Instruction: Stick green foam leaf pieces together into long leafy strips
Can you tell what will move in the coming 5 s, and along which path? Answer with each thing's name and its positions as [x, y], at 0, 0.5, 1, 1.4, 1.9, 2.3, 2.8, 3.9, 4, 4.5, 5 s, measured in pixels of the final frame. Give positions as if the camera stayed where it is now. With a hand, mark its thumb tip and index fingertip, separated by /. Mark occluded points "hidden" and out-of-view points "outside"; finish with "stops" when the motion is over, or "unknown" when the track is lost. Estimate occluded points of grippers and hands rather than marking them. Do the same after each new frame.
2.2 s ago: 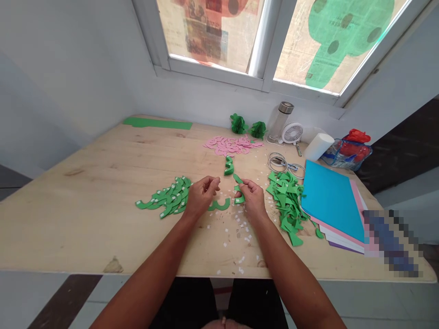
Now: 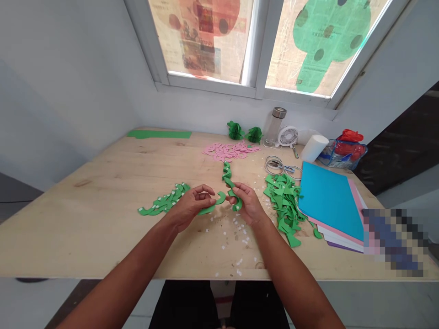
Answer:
curved green foam leaf piece: [213, 205] [218, 208] [219, 206] [218, 193] [227, 190] [229, 193] stops
left hand: [219, 201]/[214, 197] [223, 206]/[219, 208] [219, 207]/[222, 201] [217, 196]/[216, 196] [225, 191]/[221, 192] [228, 193]/[222, 197] [228, 190]/[222, 198] [229, 192]/[224, 194] [228, 192]/[224, 191] [231, 194]/[230, 189] [231, 195]/[231, 190]
right hand: [233, 189]/[229, 187] [226, 195]/[222, 192] [229, 190]/[226, 189] [231, 188]/[228, 186] stops

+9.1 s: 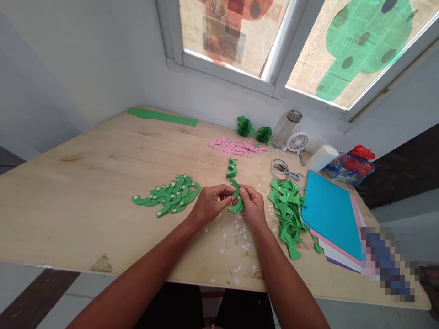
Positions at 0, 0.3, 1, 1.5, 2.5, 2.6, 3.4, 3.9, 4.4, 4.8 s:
layered green foam leaf strip: [237, 195] [238, 195] [238, 195] [238, 195] [239, 196] [239, 196] [238, 198] [236, 203] stops
left hand: [234, 198]/[237, 196] [234, 198]/[237, 196] [235, 198]/[237, 196] [235, 199]/[237, 195] [236, 199]/[237, 197] [236, 199]/[237, 197] [231, 191]/[229, 182] [233, 197]/[233, 190] [232, 197]/[231, 193] [228, 187]/[232, 186]
right hand: [240, 190]/[234, 187] [240, 189]/[234, 186] [242, 189]/[234, 187] [242, 189]/[234, 188] [242, 188]/[234, 193] [242, 187]/[236, 197] [241, 189]/[234, 195] [235, 194]/[231, 200] stops

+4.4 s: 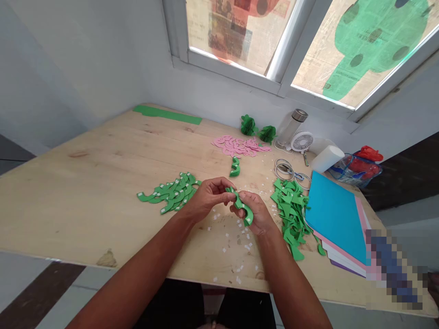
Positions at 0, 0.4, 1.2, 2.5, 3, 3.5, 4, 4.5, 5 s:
layered green foam leaf strip: [241, 205] [238, 203] [234, 203] [237, 200] [236, 199] [234, 198] [234, 196] [233, 192] [238, 189]
left hand: [236, 196]/[235, 192] [232, 187]/[236, 185] [231, 187]/[229, 190] [234, 189]/[236, 188] [234, 188]/[232, 178] [233, 190]/[230, 182] [234, 191]/[234, 181] [232, 187]/[230, 177] [231, 186]/[224, 178]
right hand: [240, 194]/[234, 202] [239, 192]/[232, 200] [236, 194]/[230, 200] [239, 192]/[232, 194] [239, 192]/[232, 196] [234, 195]/[230, 196] [233, 198]/[231, 200] [234, 199]/[232, 193] [240, 191]/[239, 188]

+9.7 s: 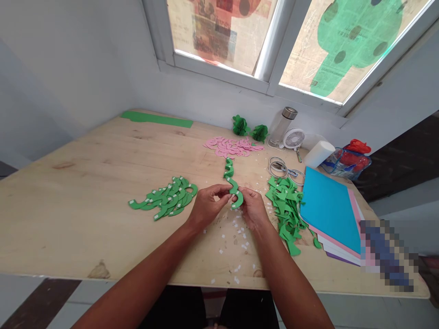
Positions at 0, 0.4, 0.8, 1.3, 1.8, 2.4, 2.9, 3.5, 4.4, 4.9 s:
right hand: [238, 188]/[235, 194] [239, 188]/[235, 195] [241, 186]/[236, 193] [235, 191]/[234, 191] [231, 197]/[227, 195] [231, 197]/[227, 197] [232, 194]/[230, 194] [234, 191]/[232, 192] stops

